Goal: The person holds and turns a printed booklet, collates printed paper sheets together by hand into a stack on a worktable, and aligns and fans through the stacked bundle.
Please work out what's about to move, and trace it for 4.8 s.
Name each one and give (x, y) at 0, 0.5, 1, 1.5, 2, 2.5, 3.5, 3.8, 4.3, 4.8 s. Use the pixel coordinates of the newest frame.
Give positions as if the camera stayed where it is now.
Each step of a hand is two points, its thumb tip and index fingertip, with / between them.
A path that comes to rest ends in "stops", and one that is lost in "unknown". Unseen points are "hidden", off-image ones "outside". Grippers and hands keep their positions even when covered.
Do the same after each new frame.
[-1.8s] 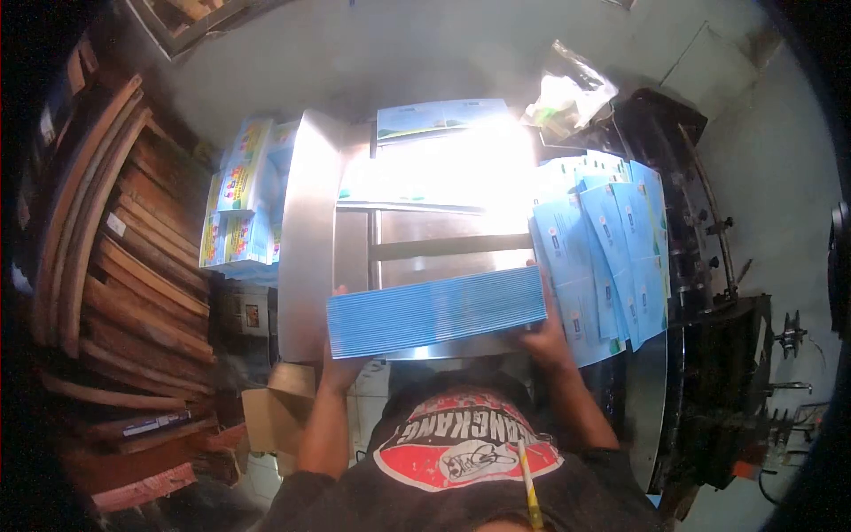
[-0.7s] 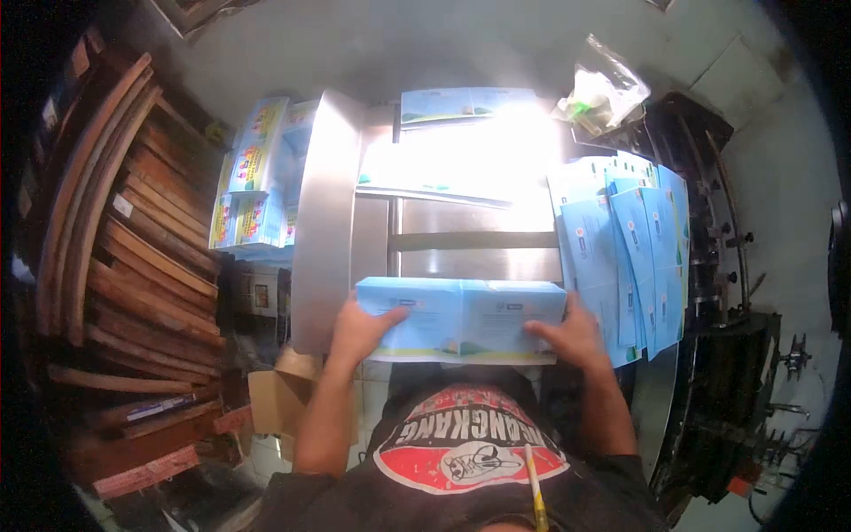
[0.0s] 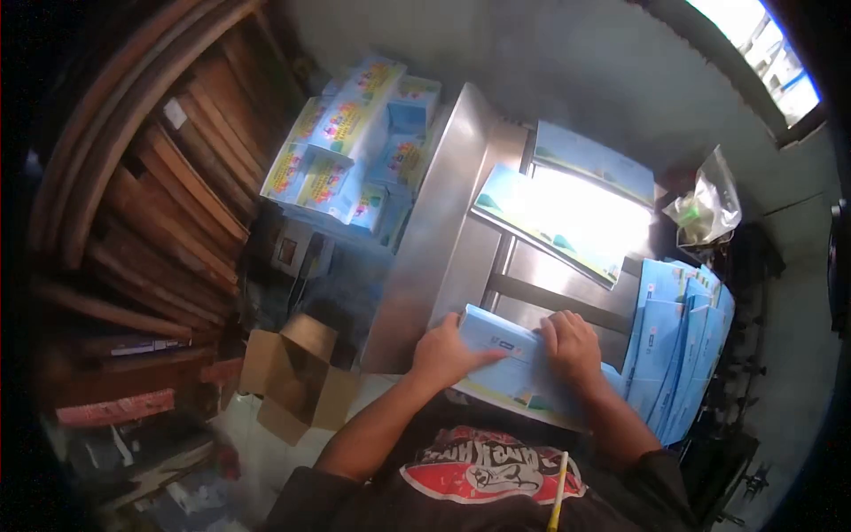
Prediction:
stack of blue printed booklets: (535, 370) (517, 398) (531, 396) outside outside outside outside outside outside hidden
left hand: (502, 357)/(458, 325) (482, 374)/(467, 330) (458, 357)/(460, 332) (444, 441)/(444, 421) (461, 531)/(488, 512) outside/(501, 528) outside outside outside/(541, 525) (590, 322)/(585, 302)
right hand: (544, 328)/(552, 328) (561, 417)/(581, 372) (552, 413)/(575, 378) (503, 488)/(525, 471) outside outside outside outside outside outside

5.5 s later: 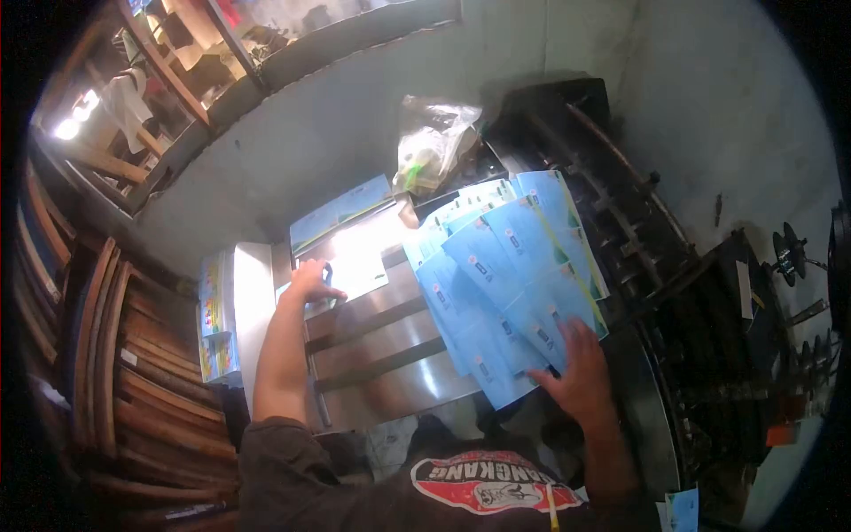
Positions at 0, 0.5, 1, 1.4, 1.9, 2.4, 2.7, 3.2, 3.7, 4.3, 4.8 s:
thin bundle of blue booklets: (343, 277) (330, 299) (341, 344) (379, 341) (335, 267) stops
fanned pile of blue printed sheets: (508, 282) (498, 283) (493, 286) (490, 287) (491, 288) (478, 278) (469, 283) (451, 289) (451, 289) (444, 286) (401, 297)
thick stack of blue printed sheets: hidden hidden hidden hidden hidden (389, 332) (378, 346) (345, 349) (347, 362) (375, 360) (372, 357)
left hand: (342, 303)/(325, 267) (326, 301)/(315, 284) (326, 339)/(317, 309) (352, 338)/(361, 326) (322, 262)/(313, 243) (392, 337)/(401, 331) (372, 350)/(349, 331) (349, 351)/(356, 346) (337, 364)/(346, 359) (365, 362)/(371, 358) (357, 361)/(365, 360)
right hand: (532, 373)/(563, 325) (508, 333)/(536, 288) (529, 317)/(541, 285) (529, 318)/(542, 285) (547, 306)/(556, 273) (433, 354)/(453, 310) (493, 310)/(504, 279) (379, 399)/(384, 357) (433, 405)/(416, 380) (487, 319)/(507, 291) (423, 344)/(432, 308)

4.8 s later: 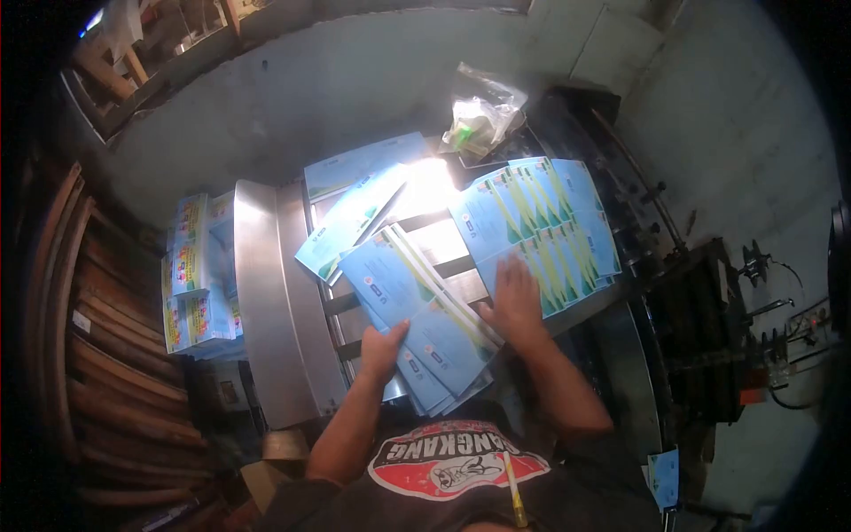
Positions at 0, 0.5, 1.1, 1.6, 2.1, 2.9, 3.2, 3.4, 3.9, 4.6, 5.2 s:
left hand: (405, 321)/(406, 321) (405, 323)/(375, 300) (404, 319)/(357, 299) (404, 319)/(352, 300) (404, 319)/(353, 301) (408, 319)/(359, 302) (407, 321)/(364, 302) (407, 322)/(363, 303) (408, 320)/(362, 303) (411, 320)/(374, 302) (413, 317)/(377, 300)
right hand: (484, 302)/(497, 266) (497, 288)/(495, 251) (420, 343)/(422, 320) (493, 277)/(498, 251) (488, 293)/(490, 282) (445, 335)/(448, 322) (516, 272)/(545, 238) (526, 268)/(541, 249) (490, 290)/(489, 291) (512, 266)/(526, 244) (438, 347)/(448, 335)

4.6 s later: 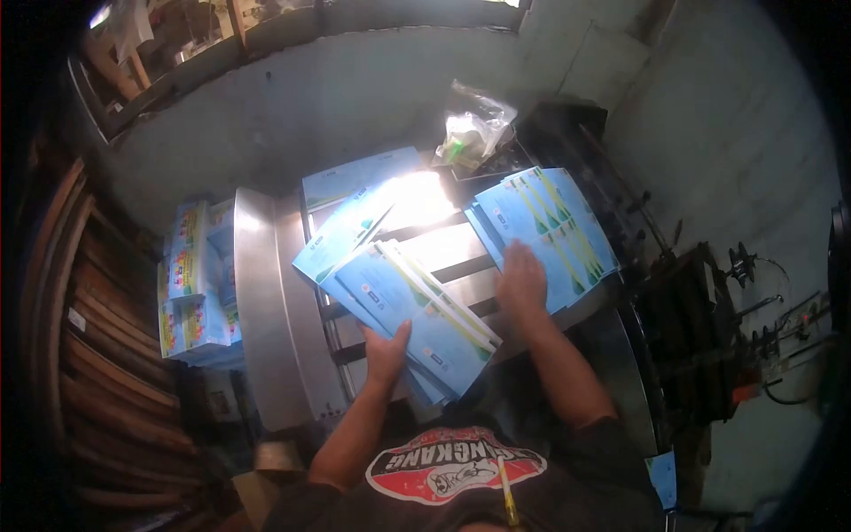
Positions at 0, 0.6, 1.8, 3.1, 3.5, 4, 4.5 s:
right hand: (503, 271)/(516, 251) (432, 348)/(442, 337) (542, 257)/(561, 237) (421, 358)/(422, 339) (472, 280)/(475, 275) (454, 299)/(454, 287) (524, 263)/(539, 251)

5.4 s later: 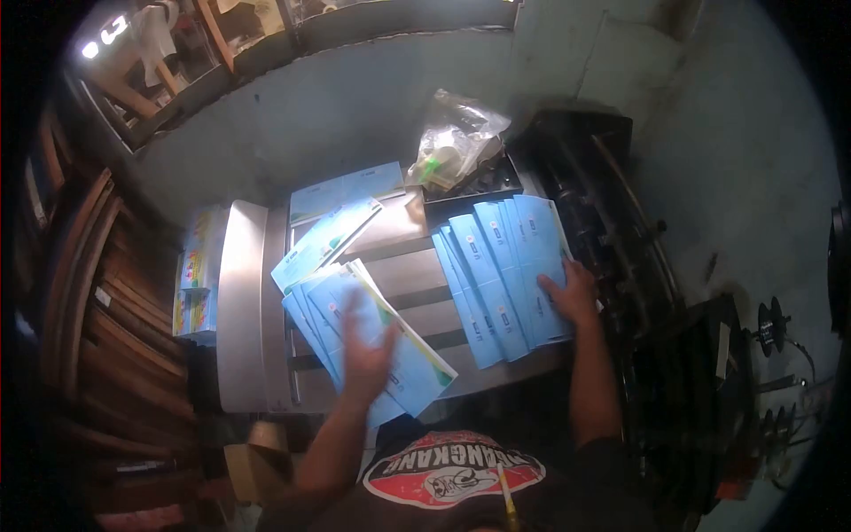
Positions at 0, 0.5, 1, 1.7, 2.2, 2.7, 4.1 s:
fanned pile of blue printed sheets: (505, 277) (520, 272) (391, 316) hidden hidden hidden hidden
thick stack of blue printed sheets: (370, 338) (370, 338) (370, 338) (371, 320) (411, 374) (389, 361) (386, 353)
left hand: (397, 325)/(361, 299) (522, 273)/(512, 273) (393, 335)/(361, 333) (342, 314)/(357, 315) (401, 397)/(397, 346) (269, 340)/(308, 322) (273, 371)/(305, 340)
right hand: (540, 279)/(569, 256) (530, 288)/(557, 264) (415, 332)/(430, 294) (408, 348)/(415, 299) (508, 335)/(498, 322) (500, 296)/(467, 291) (504, 322)/(475, 294)

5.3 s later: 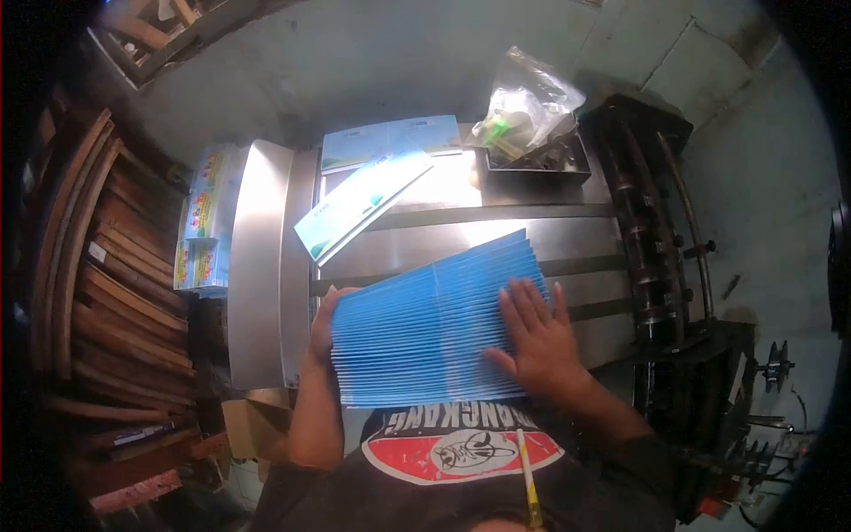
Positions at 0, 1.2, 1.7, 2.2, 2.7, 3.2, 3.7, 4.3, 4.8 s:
thick stack of blue printed sheets: (439, 330) (451, 352) (452, 344) (452, 358) (453, 355) (447, 365) (451, 366) (442, 364) (448, 368)
single blue printed booklet: hidden hidden hidden hidden (440, 304) (429, 305) (394, 266) (403, 254) (440, 250)
left hand: (331, 285)/(364, 289) (326, 348)/(362, 327) (306, 342)/(344, 310) (348, 319)/(356, 331) (366, 348)/(365, 339) (327, 337)/(373, 326) (346, 327)/(375, 330) (347, 324)/(314, 305) (364, 346)/(378, 343)
right hand: (489, 350)/(507, 287) (568, 310)/(524, 303) (581, 337)/(541, 297) (536, 296)/(523, 301) (516, 301)/(518, 287) (496, 307)/(501, 299) (499, 255)/(495, 249) (488, 247)/(487, 248) (538, 204)/(533, 198)

